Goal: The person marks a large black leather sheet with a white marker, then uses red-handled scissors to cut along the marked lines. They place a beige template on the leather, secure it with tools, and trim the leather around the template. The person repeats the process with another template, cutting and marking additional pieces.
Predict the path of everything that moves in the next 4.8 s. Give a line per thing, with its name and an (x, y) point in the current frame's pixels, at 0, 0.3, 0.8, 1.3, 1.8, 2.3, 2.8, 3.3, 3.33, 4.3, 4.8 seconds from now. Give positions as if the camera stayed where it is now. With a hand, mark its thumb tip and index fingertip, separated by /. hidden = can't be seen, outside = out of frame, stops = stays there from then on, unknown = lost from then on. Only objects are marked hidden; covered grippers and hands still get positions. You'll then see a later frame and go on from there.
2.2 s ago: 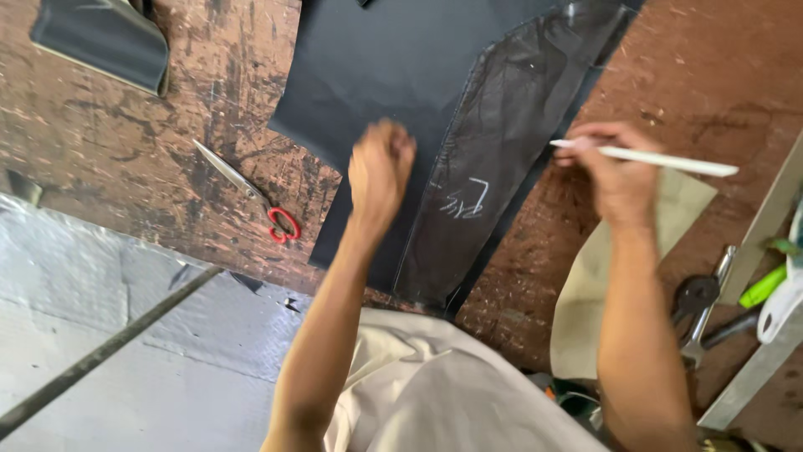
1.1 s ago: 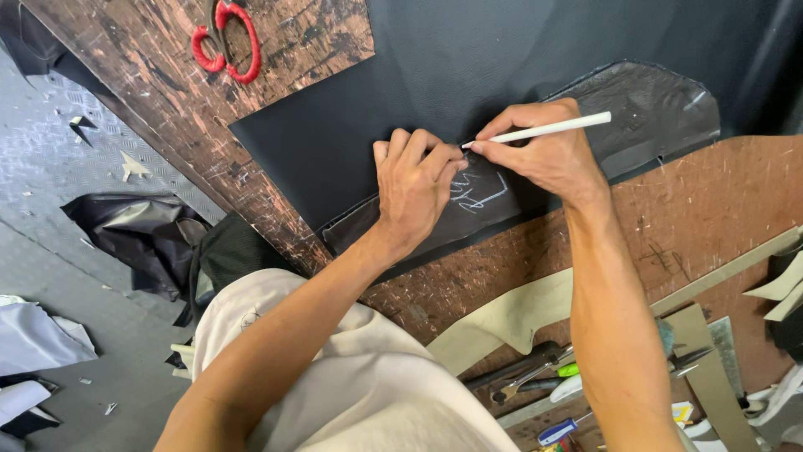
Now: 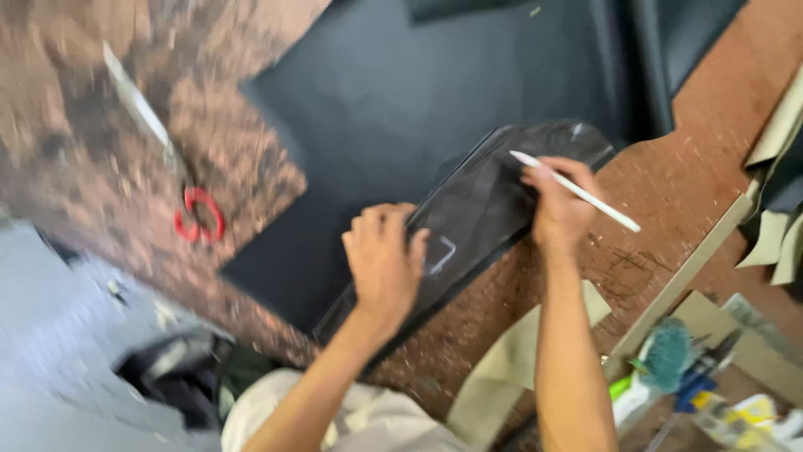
white marker pen: (575, 190) (630, 173) (623, 158) (622, 151) (614, 162) (628, 191) (621, 191) (615, 154) (614, 154) (611, 149) (622, 253)
left hand: (423, 230)/(412, 205) (562, 135)/(563, 114) (569, 129)/(571, 118) (564, 138)/(566, 126) (562, 141)/(565, 129) (560, 142)/(568, 115) (567, 145)/(570, 105) (559, 139)/(563, 129) (559, 139)/(564, 129) (563, 138)/(565, 129) (559, 139)/(559, 125)
right hand: (539, 166)/(547, 159) (595, 145)/(601, 142) (579, 133)/(585, 133) (574, 135)/(578, 135) (570, 136)/(576, 139) (601, 158)/(604, 155) (593, 157)/(599, 156) (574, 132)/(578, 131) (574, 132)/(578, 131) (570, 133)/(571, 134) (599, 220)/(591, 211)

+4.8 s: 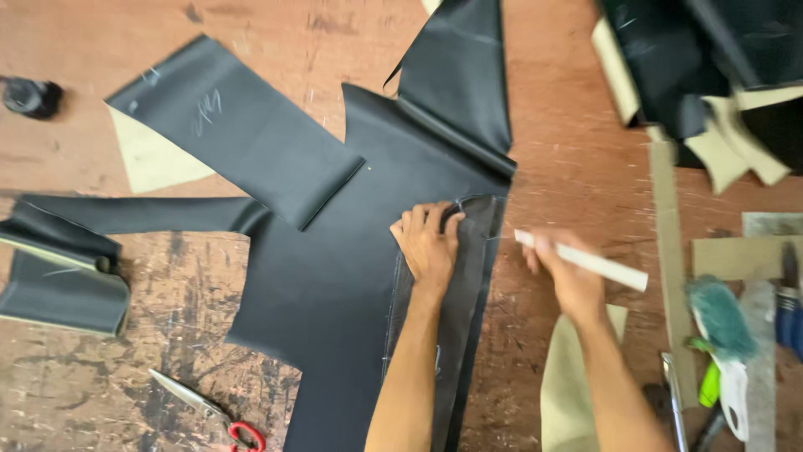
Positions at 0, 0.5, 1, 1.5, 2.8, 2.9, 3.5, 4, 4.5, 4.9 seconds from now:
white marker pen: (582, 259) outside outside outside stops
dark brown pattern template: (449, 324) (449, 324) (449, 324) (428, 320) (369, 341) (368, 335) (367, 331) (368, 333) (365, 335) (374, 335)
left hand: (459, 214)/(449, 206) (423, 313)/(382, 284) (398, 423)/(370, 396) (397, 418)/(378, 405) (305, 428)/(280, 401) (303, 422)/(278, 395) (302, 416)/(276, 384) (302, 417)/(277, 387) (306, 418)/(279, 388) (308, 422)/(283, 393)
right hand: (540, 245)/(532, 240) outside/(557, 442) outside/(521, 448) outside/(515, 439) (507, 451)/(511, 433) outside/(512, 434) outside/(513, 437) outside/(512, 436) outside/(514, 441) (509, 451)/(512, 435)

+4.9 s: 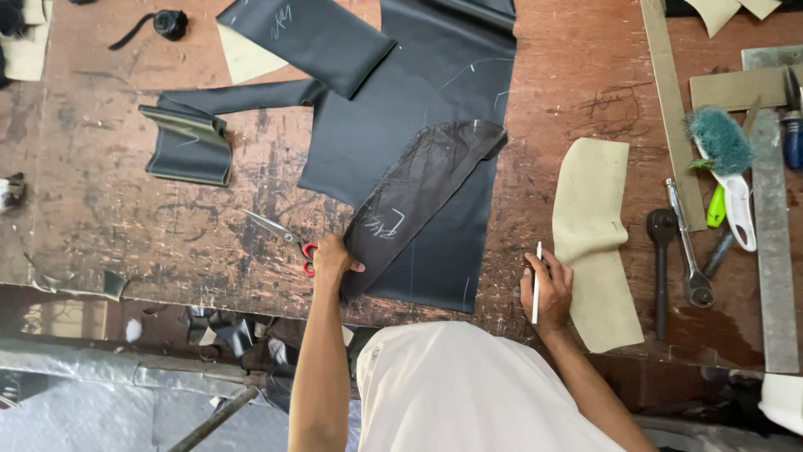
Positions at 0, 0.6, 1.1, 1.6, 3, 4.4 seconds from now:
white marker pen: (537, 284) (495, 209) (484, 204) (484, 190) (472, 276) (472, 271)
dark brown pattern template: (412, 200) (358, 226) (363, 227) (365, 229) (363, 221) (190, 414)
left hand: (361, 269)/(341, 249) (309, 277)/(310, 294) (316, 283)/(313, 304) (319, 286)/(316, 303) (314, 281)/(321, 288) (170, 424)/(180, 413)
right hand: (528, 272)/(529, 256) (475, 198)/(476, 191) (465, 197)/(466, 193) (466, 176)/(469, 173) (460, 261)/(459, 249) (461, 258)/(462, 245)

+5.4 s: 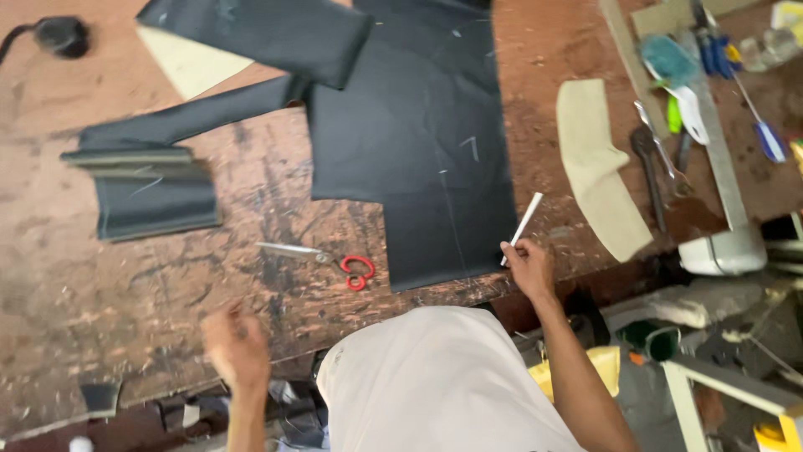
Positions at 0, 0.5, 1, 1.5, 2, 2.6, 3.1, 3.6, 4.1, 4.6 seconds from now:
white marker pen: (522, 226) (553, 206) stops
red-handled scissors: (321, 256) (321, 256) (321, 256) (335, 258) (507, 236) (496, 318) (485, 337) (475, 314) stops
left hand: (246, 315)/(238, 304) (430, 271)/(436, 250) (404, 254)/(395, 244) (339, 255)/(336, 251) (502, 252)/(508, 228) (440, 279)/(442, 268) (441, 293)/(443, 283) stops
right hand: (504, 243)/(511, 253) (544, 224)/(553, 225) (625, 215)/(625, 212) (527, 225)/(519, 220) (519, 285)/(498, 279) (507, 360)/(503, 356) (493, 372)/(485, 369) (483, 353)/(477, 347) stops

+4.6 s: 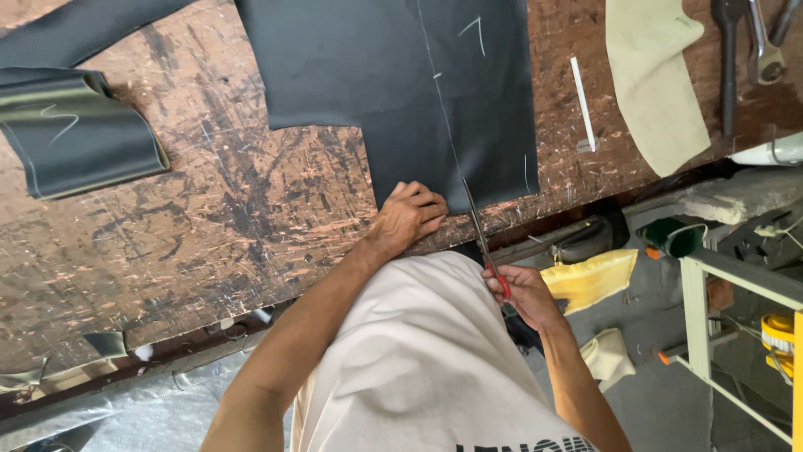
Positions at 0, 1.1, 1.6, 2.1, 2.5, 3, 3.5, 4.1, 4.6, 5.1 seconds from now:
red-handled scissors: (483, 240) (473, 213) (470, 190) (463, 169) (460, 156) (455, 146) (449, 122) (440, 91) (434, 70) (423, 41)
large black leather sheet: (391, 38) (391, 38) (391, 38) (388, 17) (388, 22) (386, 31) (388, 37) (385, 34) (379, 38) (377, 35)
left hand: (443, 224)/(445, 210) (443, 221)/(444, 211) (442, 222)/(444, 211) (442, 225)/(445, 214) (442, 232)/(445, 222) (441, 238)/(447, 228) (438, 241)/(445, 234) (435, 242)/(442, 236) (434, 246)/(439, 241) (430, 250)/(436, 243)
right hand: (492, 281)/(485, 275) (482, 253)/(474, 249) (478, 236)/(472, 232) (474, 214)/(472, 211) (468, 198)/(464, 195) (462, 183)/(459, 181) (455, 159)/(453, 160) (446, 130)/(445, 132) (438, 110)/(437, 114) (426, 84)/(425, 90)

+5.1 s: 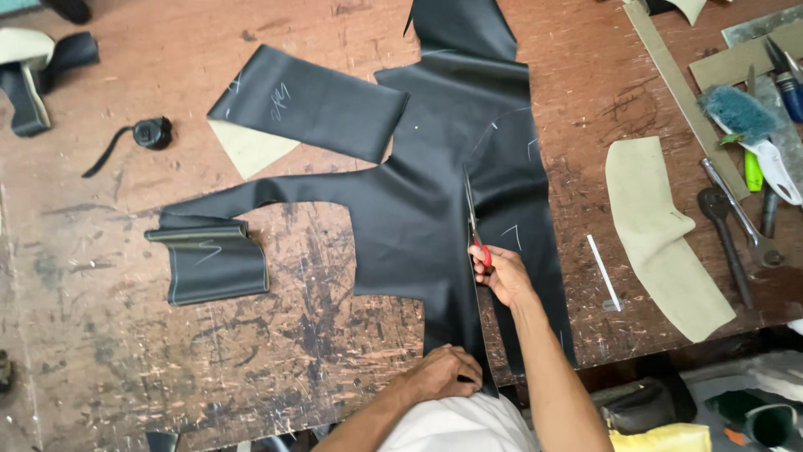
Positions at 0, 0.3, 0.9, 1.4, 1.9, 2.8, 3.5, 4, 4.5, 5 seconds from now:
red-handled scissors: (473, 222) (467, 222) (462, 214) (455, 214) (462, 220) (631, 137) (603, 105) (601, 106) (601, 101) (587, 96)
large black leather sheet: (439, 216) (437, 213) (435, 208) (432, 204) (433, 204) (460, 205) stops
left hand: (472, 392)/(478, 386) (471, 393)/(477, 384) (468, 390)/(472, 384) (464, 383)/(472, 377) (460, 377)/(464, 371) (558, 215)/(543, 188) (560, 149)/(539, 134) stops
right hand: (474, 250)/(472, 253) (467, 246)/(465, 249) (456, 238)/(454, 241) (447, 235)/(441, 238) (459, 242)/(450, 249) (668, 153)/(655, 148) (650, 105)/(629, 102) (650, 106)/(629, 102) (650, 96)/(632, 96) (637, 85)/(622, 83)

